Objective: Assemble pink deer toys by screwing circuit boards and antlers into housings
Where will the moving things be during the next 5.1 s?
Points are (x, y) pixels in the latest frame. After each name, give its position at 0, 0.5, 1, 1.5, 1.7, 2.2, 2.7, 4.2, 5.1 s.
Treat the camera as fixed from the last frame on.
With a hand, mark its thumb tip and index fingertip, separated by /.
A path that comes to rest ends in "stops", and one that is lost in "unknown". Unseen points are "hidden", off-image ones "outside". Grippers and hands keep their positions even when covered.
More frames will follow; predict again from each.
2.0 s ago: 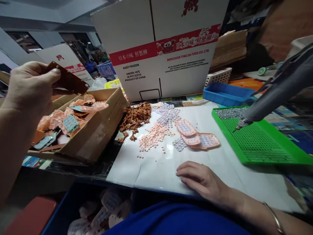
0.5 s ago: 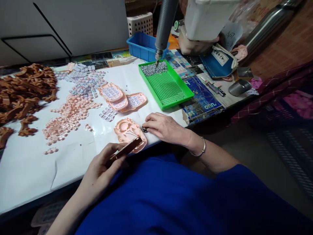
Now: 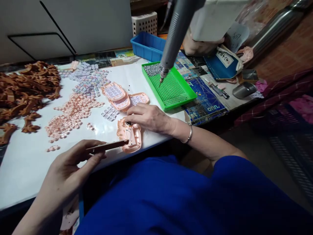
green and brown circuit board: (108, 146) (107, 147) (99, 145) (98, 139) (96, 133) (116, 119) (131, 110) (136, 118) (122, 119)
pink toy back housing: (130, 135) (131, 136) (130, 136) (124, 138) (123, 137) (116, 140) (117, 133) (123, 129) (122, 131)
left hand: (105, 153)/(106, 149) (105, 154)/(105, 155) (101, 148)/(99, 149) (101, 145)/(95, 139) (98, 140)/(83, 130) (102, 133)/(96, 122) (116, 140)/(117, 135) (126, 130)/(126, 132) (125, 137)/(128, 135)
right hand: (131, 118)/(125, 120) (126, 120)/(124, 124) (124, 120)/(125, 123) (128, 118)/(130, 123) (130, 120)/(132, 123) (117, 124)/(104, 109) (128, 115)/(128, 112) (139, 121)/(124, 106) (127, 119)/(115, 113)

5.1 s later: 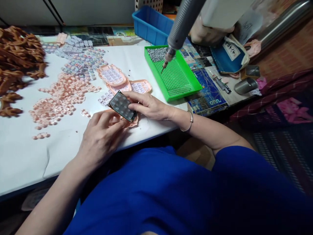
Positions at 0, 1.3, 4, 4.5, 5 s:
green and brown circuit board: (123, 106) (117, 108) hidden hidden (119, 119)
pink toy back housing: (122, 120) (121, 121) (125, 119) (122, 123) (118, 126)
right hand: (128, 107)/(114, 100) (121, 107)/(107, 101) (143, 120)/(137, 120) (146, 113)/(138, 113) (126, 120)/(118, 106)

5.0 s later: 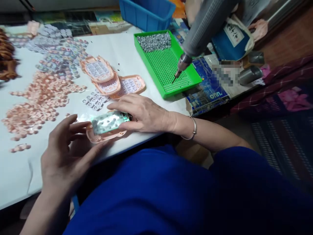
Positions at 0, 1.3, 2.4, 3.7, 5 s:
green and brown circuit board: (110, 122) (106, 116) (119, 101) (196, 95) hidden
pink toy back housing: (108, 131) (109, 137) (124, 130) (209, 111) hidden
small round black speaker: hidden (136, 117) (144, 120) (229, 116) hidden
right hand: (117, 123)/(106, 108) (137, 135)/(119, 96) (143, 103)/(127, 98) (225, 101)/(217, 93) unknown

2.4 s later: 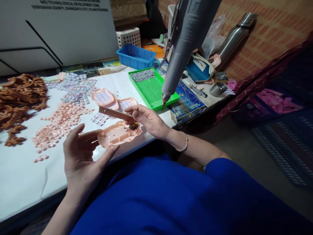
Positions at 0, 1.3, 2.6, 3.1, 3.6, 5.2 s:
green and brown circuit board: (116, 114) (168, 107) hidden hidden hidden hidden
pink toy back housing: (119, 134) (180, 117) hidden hidden hidden hidden
small round black speaker: (134, 126) (195, 118) hidden hidden hidden hidden
left hand: (117, 149)/(83, 125) (143, 142)/(134, 113) (143, 126)/(144, 129) outside unknown
right hand: (129, 113)/(122, 113) (188, 108)/(183, 104) unknown

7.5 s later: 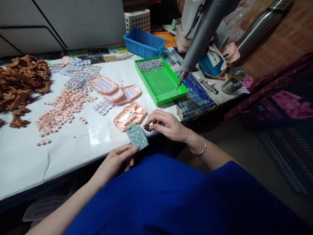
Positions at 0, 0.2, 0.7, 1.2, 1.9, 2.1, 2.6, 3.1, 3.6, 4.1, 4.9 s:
green and brown circuit board: (137, 137) (121, 138) (108, 122) (106, 121) (106, 122) (106, 121) (108, 121) (107, 122) (113, 119) (132, 96) (134, 107)
pink toy back housing: (130, 116) (130, 116) (130, 116) (129, 118) (126, 120) (127, 121) (127, 120) (127, 123) (127, 123) (130, 121) (132, 121)
small round black speaker: (147, 127) (142, 118) (137, 111) (136, 110) (136, 116) (137, 118) (137, 119) (138, 118) (138, 117) (138, 117) hidden
left hand: (140, 148)/(132, 160) (120, 147)/(114, 153) (99, 127)/(96, 124) (95, 121)/(92, 115) (97, 124)/(91, 116) unknown
right hand: (147, 126)/(146, 127) (142, 118)/(140, 118) (136, 110)/(135, 110) (134, 107)/(138, 110) (135, 115)/(134, 113) (134, 117)/(137, 116) (135, 114)/(140, 119) (136, 113)/(136, 114) (114, 116)/(112, 112) (129, 93)/(142, 100) (134, 105)/(128, 105)

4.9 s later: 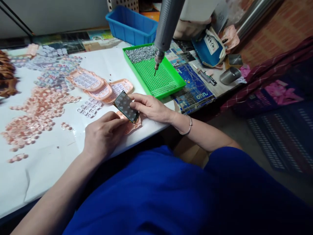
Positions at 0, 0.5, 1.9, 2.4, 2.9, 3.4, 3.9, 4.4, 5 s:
green and brown circuit board: (127, 106) (127, 107) (124, 106) (123, 109) (121, 115) (125, 110) (122, 116) (118, 127) (120, 131)
pink toy back housing: (126, 123) (126, 122) (127, 122) (126, 123) (125, 125) (122, 124) (121, 126) (116, 132) (117, 135)
left hand: (128, 123)/(129, 124) (130, 122)/(130, 125) (129, 124)/(129, 123) (131, 123)/(131, 121) (128, 127)/(128, 126) (128, 129)/(130, 126) (116, 135)/(125, 123) (105, 138)/(100, 115) (113, 147)/(98, 120)
right hand: (126, 104)/(120, 104) (127, 105)/(120, 105) (125, 103)/(120, 102) (123, 107)/(116, 104) (120, 112)/(113, 109) (124, 106)/(121, 106) (117, 112)/(116, 109) (117, 129)/(113, 118) (122, 140)/(115, 122)

